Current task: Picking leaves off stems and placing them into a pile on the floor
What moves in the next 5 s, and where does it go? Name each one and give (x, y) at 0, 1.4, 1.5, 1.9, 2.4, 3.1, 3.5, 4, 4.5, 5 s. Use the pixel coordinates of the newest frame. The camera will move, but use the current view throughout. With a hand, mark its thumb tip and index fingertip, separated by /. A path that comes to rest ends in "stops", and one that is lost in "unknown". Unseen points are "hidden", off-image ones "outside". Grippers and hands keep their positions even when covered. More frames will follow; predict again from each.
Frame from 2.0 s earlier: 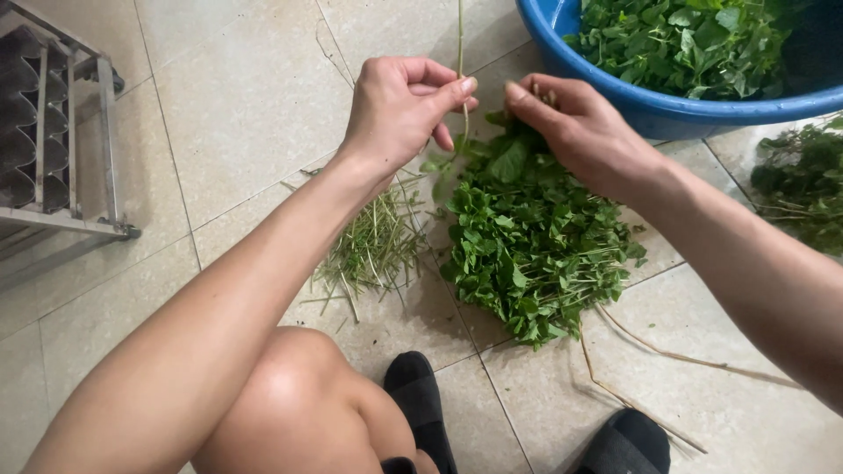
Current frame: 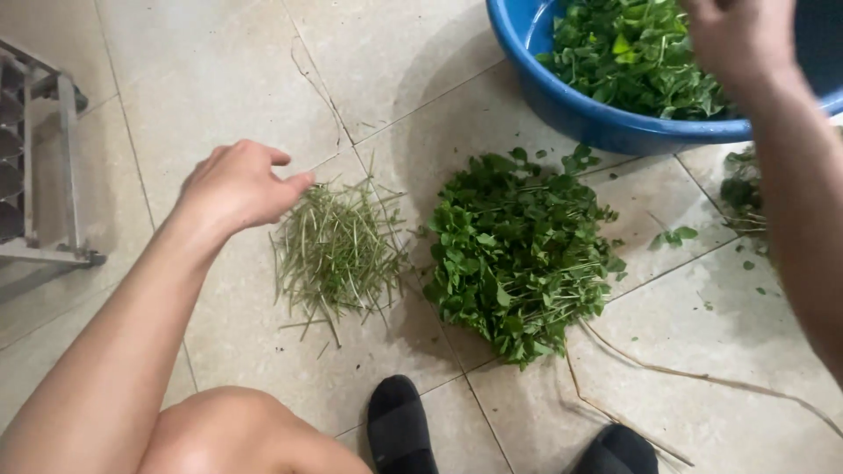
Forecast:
thin green herb stem: hidden (479, 170) (490, 160) (475, 143) (467, 164) (464, 156) (458, 154) (463, 135) (461, 124) (454, 137)
left hand: (308, 178)/(285, 168) (472, 188)/(484, 175) (470, 185)/(473, 180) (470, 168)/(464, 158) (479, 153)/(477, 153) (473, 138)/(474, 138) (465, 113)/(459, 119) (468, 125)/(460, 116) (468, 109)/(459, 102) (463, 115)/(453, 111)

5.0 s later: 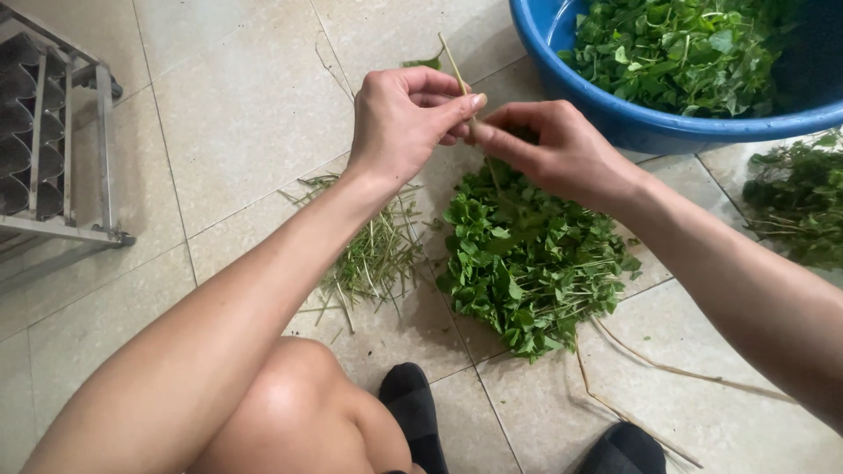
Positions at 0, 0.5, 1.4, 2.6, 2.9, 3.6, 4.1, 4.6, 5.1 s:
thin green herb stem: (474, 124) (467, 112) (476, 104) (464, 90) (458, 88) hidden hidden hidden hidden
thin green herb stem: hidden hidden hidden hidden hidden hidden (513, 175) (482, 187) (482, 153)
left hand: (485, 102)/(474, 98) (478, 89)/(469, 78) (485, 107)/(478, 84) (487, 105)/(480, 96) (492, 109)/(484, 105) (355, 155)/(327, 149) (461, 170)/(467, 151) (496, 168)/(490, 168) (488, 128)/(483, 121)
right hand: (479, 123)/(473, 153) (506, 120)/(491, 132) (493, 138)/(492, 146) (499, 110)/(499, 135) (489, 120)/(484, 143) (551, 181)/(558, 188) (536, 181)/(544, 174) (547, 90)/(533, 107) (484, 154)/(482, 163)

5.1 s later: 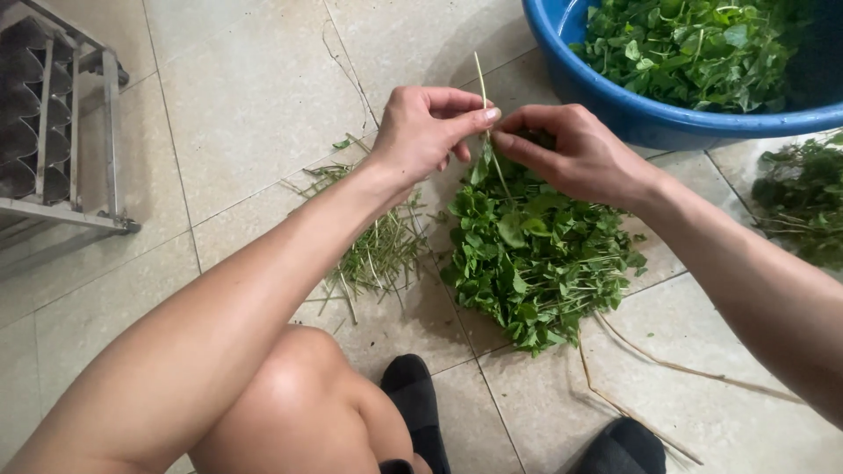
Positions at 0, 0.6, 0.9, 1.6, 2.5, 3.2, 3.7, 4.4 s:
thin green herb stem: (493, 145) (485, 131) (495, 129) (449, 57) hidden hidden hidden hidden
thin green herb stem: hidden hidden hidden hidden (527, 176) (512, 152) (511, 146) (473, 140)
left hand: (500, 119)/(494, 112) (499, 104)/(481, 102) (497, 103)/(487, 99) (461, 79)/(461, 80) (449, 180)/(440, 166) (492, 177)/(489, 174) (511, 168)/(505, 166) (482, 116)/(470, 122)
right hand: (495, 145)/(492, 155) (489, 132)/(490, 153) (501, 124)/(499, 142) (539, 116)/(531, 130) (550, 186)/(557, 176) (559, 104)/(547, 127) (525, 119)/(512, 133) (510, 136)/(488, 143)

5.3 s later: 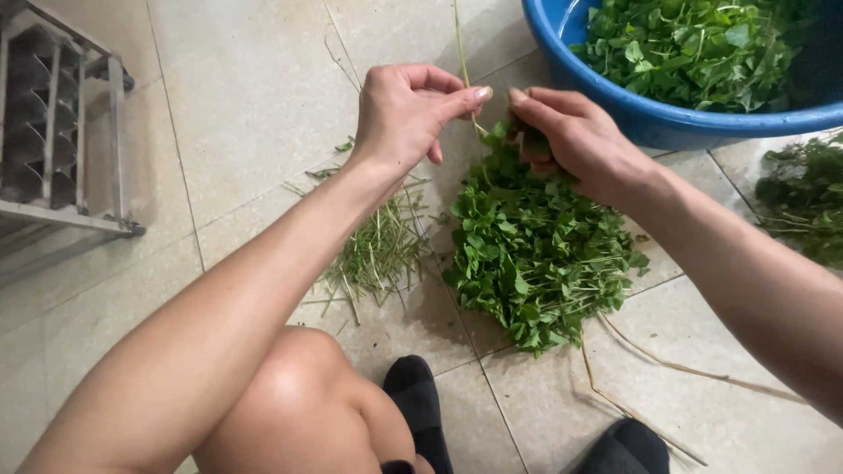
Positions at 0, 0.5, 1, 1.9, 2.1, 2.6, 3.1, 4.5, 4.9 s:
thin green herb stem: (473, 116) (475, 112) (470, 94) hidden hidden hidden hidden hidden hidden
handful of plucked leaves: (533, 142) (527, 131) (530, 126) hidden hidden hidden hidden (520, 158) (553, 166)
left hand: (485, 95)/(470, 103) (495, 97)/(475, 102) (483, 79)/(471, 82) (359, 177)/(325, 183) (400, 171)/(379, 186) (474, 186)/(471, 174) (486, 189)/(484, 176) (447, 144)/(445, 168) (385, 185)/(354, 193)
right hand: (506, 104)/(508, 128) (480, 136)/(479, 142) (490, 123)/(480, 135) (533, 220)/(548, 218) (539, 218)/(543, 215) (542, 222)/(546, 221) (543, 203)/(533, 194) (497, 165)/(496, 178) (524, 207)/(540, 212)

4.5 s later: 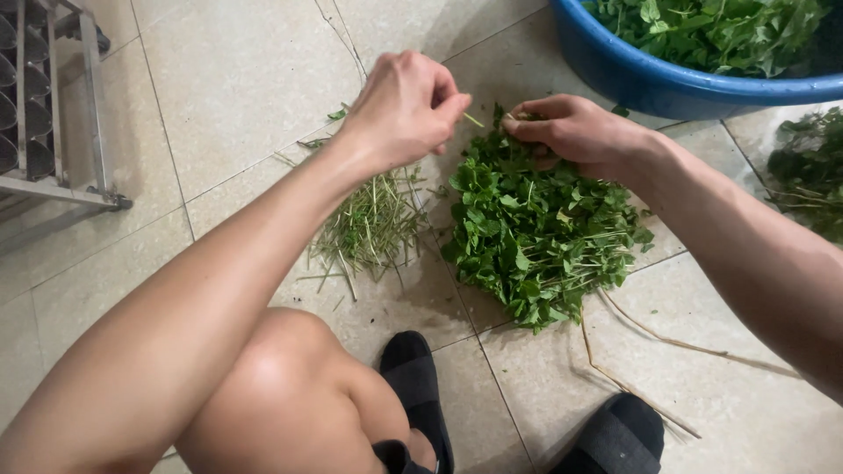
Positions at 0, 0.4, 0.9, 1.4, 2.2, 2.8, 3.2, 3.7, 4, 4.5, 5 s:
large leafy herb sprig: hidden hidden hidden hidden hidden (542, 184) (540, 172) (529, 165) (527, 167) (576, 142) (517, 179)
handful of plucked leaves: (529, 121) (564, 131) (603, 142) hidden hidden (654, 102) (630, 98) (652, 76) (664, 73) (755, 25) (657, 63)
left hand: (452, 104)/(449, 131) (384, 150)/(351, 159) (436, 158)/(398, 178) (469, 169)/(433, 188) (487, 180)/(460, 167) (503, 147)/(490, 143) (541, 183)/(525, 147) (517, 163)/(526, 147) (523, 142)/(532, 135) (498, 233)/(488, 165) (545, 144)/(549, 140)
right hand: (505, 129)/(503, 144) (529, 175)/(547, 181) (578, 153)/(583, 157) (615, 221)/(613, 217) (608, 231)/(627, 223) (603, 127)/(621, 135) (581, 114)/(600, 130) (598, 98)/(601, 120) (611, 97)/(613, 118) (680, 51)/(686, 66) (600, 89)/(605, 102)

